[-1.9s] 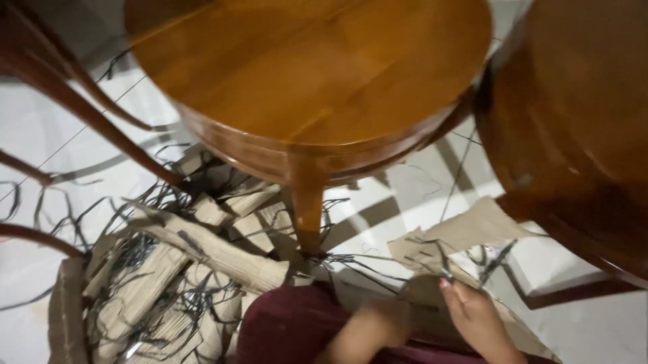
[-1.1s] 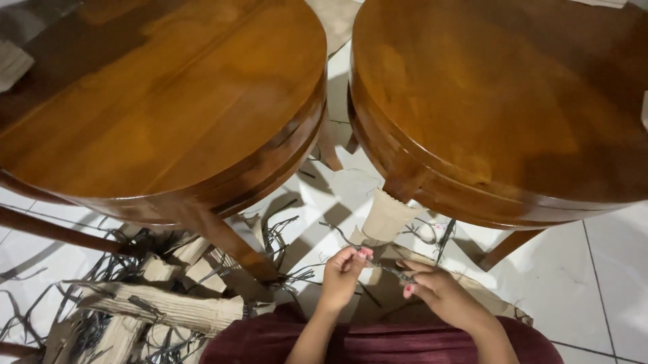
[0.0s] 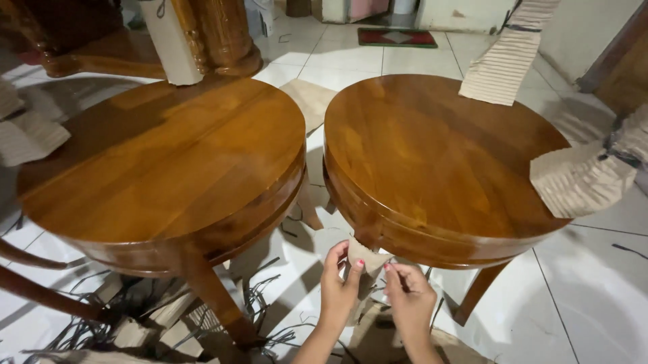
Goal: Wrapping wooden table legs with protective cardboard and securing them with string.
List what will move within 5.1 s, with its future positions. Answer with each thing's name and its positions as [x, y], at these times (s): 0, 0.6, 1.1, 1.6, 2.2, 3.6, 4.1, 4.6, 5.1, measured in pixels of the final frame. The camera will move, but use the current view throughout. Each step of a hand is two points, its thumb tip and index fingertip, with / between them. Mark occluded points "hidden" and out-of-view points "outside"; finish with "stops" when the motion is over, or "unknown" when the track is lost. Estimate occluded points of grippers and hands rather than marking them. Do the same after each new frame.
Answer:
brown corrugated cardboard sleeve: [368, 262] [365, 262] [400, 265] [417, 267] [433, 292] [457, 301] stops
black plastic string: [388, 269] [411, 277] [452, 282] [470, 280] [490, 289] [518, 302] [506, 313] [489, 300] [416, 271]
left hand: [358, 260]/[349, 243] [363, 257]/[362, 241] [394, 263]/[386, 278] [413, 262]/[412, 250] [429, 283]/[431, 274] [452, 298]/[448, 283] [453, 291]/[444, 290] [444, 277]/[440, 281] [447, 274]/[444, 274]
right hand: [388, 269]/[386, 269] [431, 264]/[422, 287] [476, 267]/[460, 288] [495, 267]/[483, 298] [510, 275]/[498, 300] [544, 285]/[530, 305] [482, 310]/[490, 291] [467, 292]/[477, 313] [467, 294]/[491, 316]

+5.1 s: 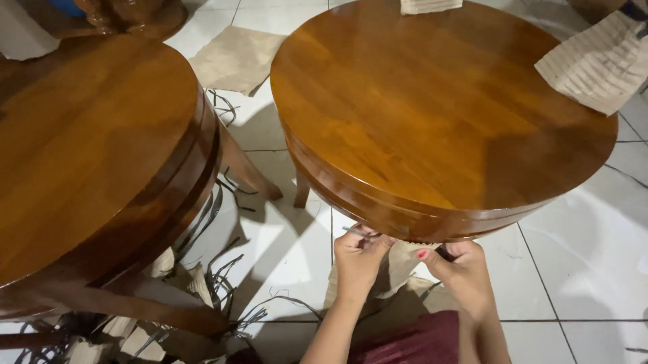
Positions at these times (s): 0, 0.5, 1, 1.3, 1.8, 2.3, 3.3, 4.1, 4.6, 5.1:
brown corrugated cardboard sleeve: [402, 263] [418, 275] [444, 271] [470, 269] stops
black plastic string: [362, 235] [394, 253] [414, 260] [425, 268] [442, 258] [438, 266] [436, 261] [427, 259] [417, 255] [413, 259]
left hand: [395, 233]/[391, 234] [398, 270]/[389, 253] [411, 275]/[420, 270] [417, 271]/[443, 263] [427, 263]/[439, 257] [435, 266]/[443, 260] [440, 275]/[446, 275] [410, 262]/[413, 268] [397, 262]/[401, 265] [413, 265]/[406, 257]
right hand: [419, 250]/[444, 268] [419, 245]/[455, 257] [421, 248]/[436, 251] [441, 267]/[436, 258] [456, 271]/[443, 269] [445, 284]/[436, 279] [440, 261]/[430, 255] [452, 252]/[434, 270] [456, 241]/[437, 262] [436, 247]/[442, 260]

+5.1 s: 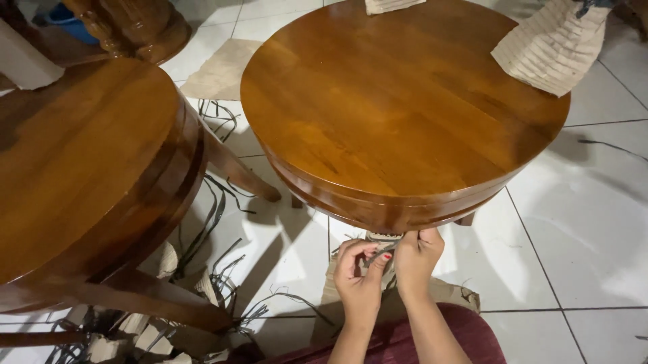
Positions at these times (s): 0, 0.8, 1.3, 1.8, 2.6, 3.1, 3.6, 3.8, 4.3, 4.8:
black plastic string: [388, 248] [401, 238] [401, 240] [404, 246] [399, 246] [394, 239] [390, 236] [392, 238] [389, 237] [393, 241]
left hand: [386, 252]/[379, 245] [371, 245]/[376, 239] [382, 248]/[387, 256] [400, 251]/[402, 248] [396, 251]/[402, 253] [394, 245]/[386, 240] [394, 252]/[382, 234] [396, 253]/[383, 234] [394, 252]/[379, 229] [393, 253]/[364, 234]
right hand: [413, 235]/[418, 247] [433, 240]/[415, 246] [434, 234]/[421, 238] [420, 254]/[409, 256] [422, 245]/[403, 244] [413, 245]/[400, 244] [403, 251]/[399, 243] [403, 247]/[399, 242] stops

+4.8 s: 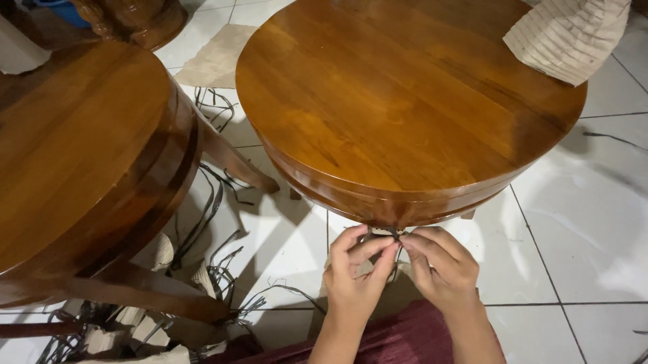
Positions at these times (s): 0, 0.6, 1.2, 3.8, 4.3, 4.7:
black plastic string: hidden hidden hidden [223, 311] [417, 239] [394, 245]
left hand: [396, 249]/[367, 229] [392, 252]/[365, 256] [388, 247]/[364, 259] outside [335, 325]/[332, 308] [351, 225]/[361, 211]
right hand: [410, 240]/[403, 239] [409, 243]/[403, 241] [416, 228]/[437, 234] [282, 296]/[295, 302] [433, 246]/[441, 255] [404, 222]/[397, 222]

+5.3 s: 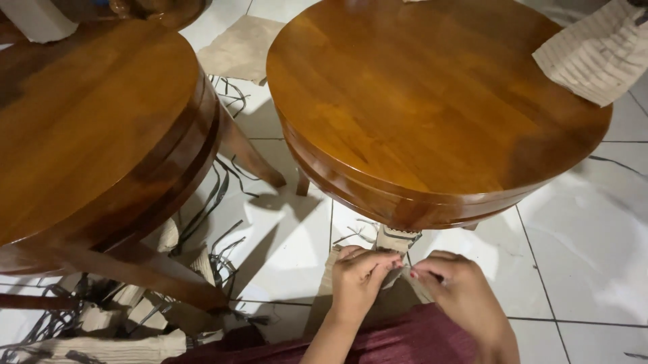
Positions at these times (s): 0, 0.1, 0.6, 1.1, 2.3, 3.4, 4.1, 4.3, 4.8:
black plastic string: [405, 266] [407, 265] [410, 268] [423, 263] [412, 264] [405, 272] [408, 272] [407, 271] [394, 266]
left hand: [396, 260]/[397, 255] [397, 256]/[398, 247] [403, 257]/[397, 254] [403, 268]/[417, 261] [399, 281]/[405, 274] [401, 288]/[400, 285] [407, 286]/[402, 281] [407, 285]/[403, 283] [370, 258]/[362, 257]
right hand: [415, 272]/[411, 278] [416, 279]/[425, 298] [418, 285]/[417, 295] [413, 279]/[407, 273] [431, 274]/[426, 272] [422, 268]/[408, 268] [423, 269]/[411, 273] [426, 269]/[415, 282] [412, 283]/[404, 286]

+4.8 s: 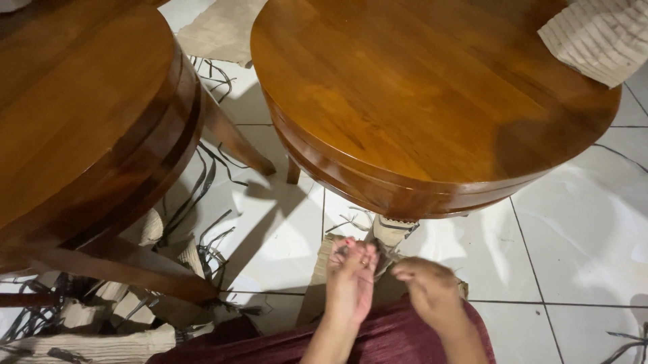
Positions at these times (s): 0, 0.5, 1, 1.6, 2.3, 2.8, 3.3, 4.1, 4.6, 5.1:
black plastic string: [388, 254] [390, 245] [404, 245] [396, 245] [398, 244] [397, 242] stops
left hand: [363, 246]/[355, 245] [379, 265]/[380, 253] [396, 246]/[398, 247] [399, 248]/[401, 242] [399, 251]/[399, 242] [391, 248]/[397, 242] [391, 255]/[393, 242] [395, 245]/[402, 244] [397, 243]/[402, 244] [393, 246]/[391, 245]
right hand: [406, 270]/[398, 274] [419, 234]/[406, 244] [415, 244]/[411, 246] [432, 262]/[419, 274] [406, 247]/[402, 248] [398, 245]/[401, 237] [395, 249]/[404, 235] [402, 250]/[421, 234] [402, 252]/[421, 235] [402, 252]/[397, 249]

